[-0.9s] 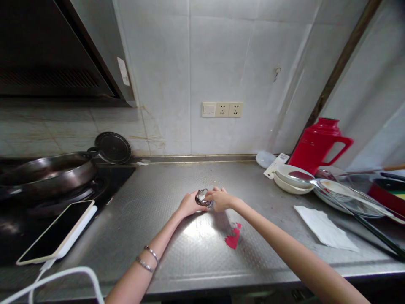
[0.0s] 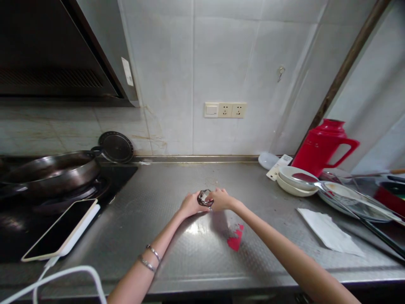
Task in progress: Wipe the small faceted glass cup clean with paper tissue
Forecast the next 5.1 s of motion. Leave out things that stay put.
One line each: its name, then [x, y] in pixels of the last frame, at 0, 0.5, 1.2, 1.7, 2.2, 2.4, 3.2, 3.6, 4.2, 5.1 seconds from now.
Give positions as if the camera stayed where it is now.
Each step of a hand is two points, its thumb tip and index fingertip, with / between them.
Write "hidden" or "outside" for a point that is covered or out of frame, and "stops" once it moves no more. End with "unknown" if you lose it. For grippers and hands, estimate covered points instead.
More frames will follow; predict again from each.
right hand: [208, 209]/[209, 207] [218, 206]/[208, 204] [213, 207]/[204, 203] [214, 207]/[211, 207] [212, 207]/[204, 203] [212, 207]/[210, 204] [206, 198]/[206, 203] [204, 196]/[205, 201] [210, 192]/[204, 193] [207, 199]/[210, 200]

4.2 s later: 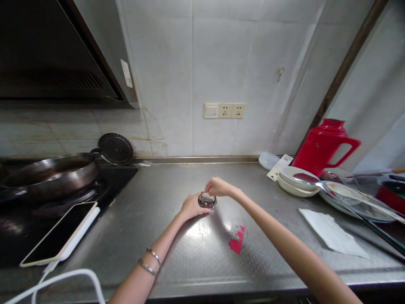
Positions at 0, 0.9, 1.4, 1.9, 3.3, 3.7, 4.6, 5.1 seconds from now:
left hand: [210, 213]/[206, 197] [210, 212]/[206, 196] [210, 212]/[205, 197] [210, 212]/[206, 197] [211, 209]/[210, 189] [209, 208]/[209, 188] stops
right hand: [211, 194]/[205, 194] [208, 201]/[210, 202] [210, 199]/[209, 198] [209, 200]/[208, 201] [217, 200]/[217, 202] [216, 199]/[212, 198] [219, 208]/[206, 204] [217, 204]/[216, 204]

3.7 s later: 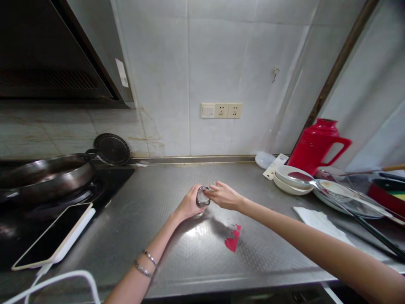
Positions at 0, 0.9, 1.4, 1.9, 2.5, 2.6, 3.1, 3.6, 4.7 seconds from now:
crumpled white paper tissue: [203, 196] [203, 194] [204, 195] [200, 200] [200, 203] [200, 203] [199, 200] [194, 199] [203, 203]
left hand: [204, 207]/[204, 187] [205, 204]/[201, 185] [209, 208]/[203, 185] [194, 183]/[204, 192] [199, 189]/[207, 200] [199, 190]/[207, 201] [194, 188]/[205, 194] unknown
right hand: [212, 198]/[208, 197] [214, 207]/[202, 203] [213, 203]/[211, 203] [209, 206]/[209, 207] [209, 207]/[210, 209] [210, 206]/[210, 209] [211, 205]/[207, 206] [197, 207]/[195, 208] [214, 205]/[213, 209]

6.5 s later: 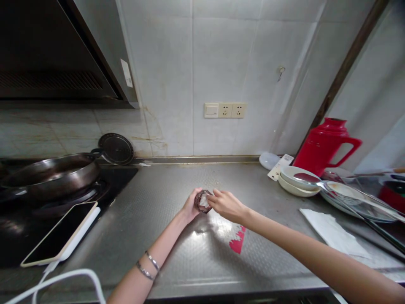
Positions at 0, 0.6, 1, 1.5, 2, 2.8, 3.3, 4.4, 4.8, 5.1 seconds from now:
small faceted glass cup: [203, 201] [198, 197] [203, 193] [206, 203] [207, 200] [203, 193] [203, 203] [204, 194] [204, 204] [206, 201]
left hand: [201, 188]/[206, 193] [192, 187]/[201, 190] [196, 187]/[205, 184] [203, 189]/[211, 197] [203, 190]/[210, 193] [195, 187]/[205, 188] [201, 187]/[209, 196] [197, 187]/[206, 188] [199, 186]/[208, 196] [203, 190]/[208, 195]
right hand: [214, 206]/[214, 208] [200, 208]/[196, 210] [210, 206]/[207, 205] [218, 207]/[219, 209] [220, 207]/[216, 208] [207, 203]/[203, 203] [214, 209]/[216, 212] [206, 205]/[204, 204] [215, 210]/[215, 213] [217, 205]/[217, 209]

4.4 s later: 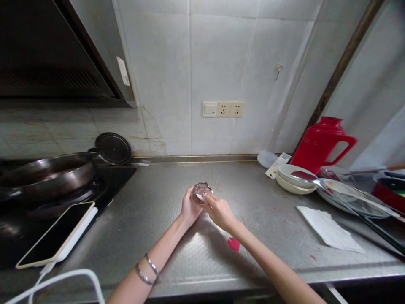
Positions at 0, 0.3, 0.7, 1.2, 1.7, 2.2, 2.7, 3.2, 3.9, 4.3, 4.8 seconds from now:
small faceted glass cup: [202, 193] [202, 202] [203, 200] [201, 197] [201, 193] [204, 202] [203, 199] [203, 200] [202, 201] [200, 201] [199, 200]
crumpled white paper tissue: [201, 197] [204, 205] [204, 203] [200, 201] [199, 194] [206, 205] [202, 201] [195, 196] [204, 205] [197, 203] [198, 194]
left hand: [195, 186]/[203, 187] [197, 184]/[206, 194] [201, 189]/[206, 194] [196, 187]/[203, 191] [194, 186]/[203, 187] [202, 189]/[210, 198] [198, 190]/[204, 193] unknown
right hand: [204, 204]/[202, 203] [213, 209]/[213, 211] [215, 203]/[215, 207] [203, 205]/[204, 215] [203, 206]/[200, 204] [216, 205]/[216, 209] [210, 206]/[212, 213] [195, 207]/[194, 207] [218, 203]/[211, 207] [206, 207]/[206, 214] [202, 190]/[203, 198]

